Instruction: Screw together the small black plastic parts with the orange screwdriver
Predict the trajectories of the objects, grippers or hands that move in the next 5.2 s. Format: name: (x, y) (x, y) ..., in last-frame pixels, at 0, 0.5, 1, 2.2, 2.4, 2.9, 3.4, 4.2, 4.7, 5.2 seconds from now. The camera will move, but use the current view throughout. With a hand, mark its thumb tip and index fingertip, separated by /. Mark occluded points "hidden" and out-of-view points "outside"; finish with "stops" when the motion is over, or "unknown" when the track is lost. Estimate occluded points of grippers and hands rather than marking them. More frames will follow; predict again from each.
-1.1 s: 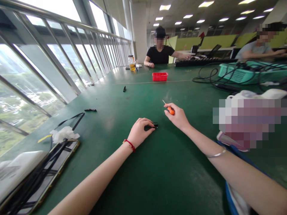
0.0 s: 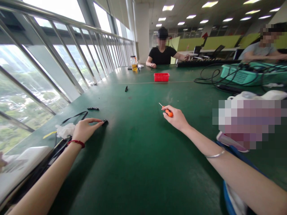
orange and black screwdriver: (166, 110) (166, 110) (172, 106) (167, 104) stops
small black plastic part: (104, 123) (103, 123) (156, 124) stops
left hand: (103, 123)/(101, 123) (104, 124)/(101, 123) (159, 126)/(158, 124) (156, 125)/(156, 123) stops
right hand: (164, 114)/(162, 112) (164, 114)/(161, 112) (169, 109)/(170, 106) (163, 93)/(170, 98) (163, 94)/(169, 99) (162, 95)/(169, 100) (162, 95)/(168, 99) (164, 93)/(167, 98) (165, 98)/(165, 95) (160, 95)/(167, 101)

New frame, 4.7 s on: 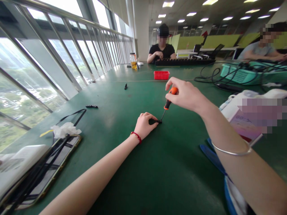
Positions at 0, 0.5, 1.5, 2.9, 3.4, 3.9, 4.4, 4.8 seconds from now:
right hand: (166, 96)/(166, 93) (162, 93)/(168, 99) (166, 97)/(166, 93) (163, 93)/(167, 98) (165, 96)/(166, 90) (162, 93)/(168, 98) (163, 95)/(167, 97) (163, 96)/(166, 95)

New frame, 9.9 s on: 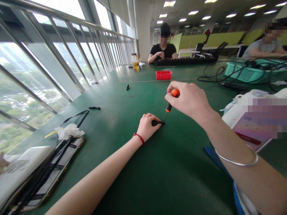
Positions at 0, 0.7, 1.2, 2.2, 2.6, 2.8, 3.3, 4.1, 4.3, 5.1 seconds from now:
right hand: (167, 94)/(170, 96) (167, 95)/(168, 94) (165, 94)/(170, 98) (165, 94)/(168, 94) (167, 92)/(170, 98) (168, 94)/(169, 96) (164, 95)/(171, 99) (168, 93)/(171, 97) (166, 95)/(171, 98) (162, 95)/(166, 100)

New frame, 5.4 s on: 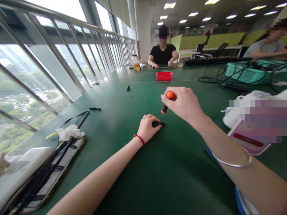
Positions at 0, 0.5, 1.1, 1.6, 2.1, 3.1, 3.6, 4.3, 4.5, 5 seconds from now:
right hand: (163, 96)/(166, 102) (162, 97)/(165, 101) (161, 96)/(166, 100) (165, 95)/(166, 100) (161, 103)/(162, 93) (163, 97)/(166, 96) (160, 100)/(164, 95) (162, 100)/(164, 98) (159, 98)/(165, 102) (163, 100)/(162, 97)

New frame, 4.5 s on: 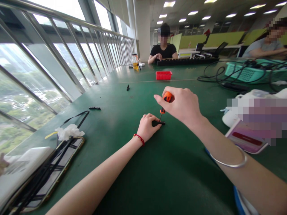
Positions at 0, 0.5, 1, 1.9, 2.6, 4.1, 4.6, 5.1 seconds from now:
right hand: (159, 97)/(165, 101) (162, 99)/(162, 96) (159, 98)/(163, 98) (161, 97)/(164, 98) (157, 97)/(166, 99) (157, 97)/(164, 101) (159, 100)/(161, 99) (158, 100)/(162, 95)

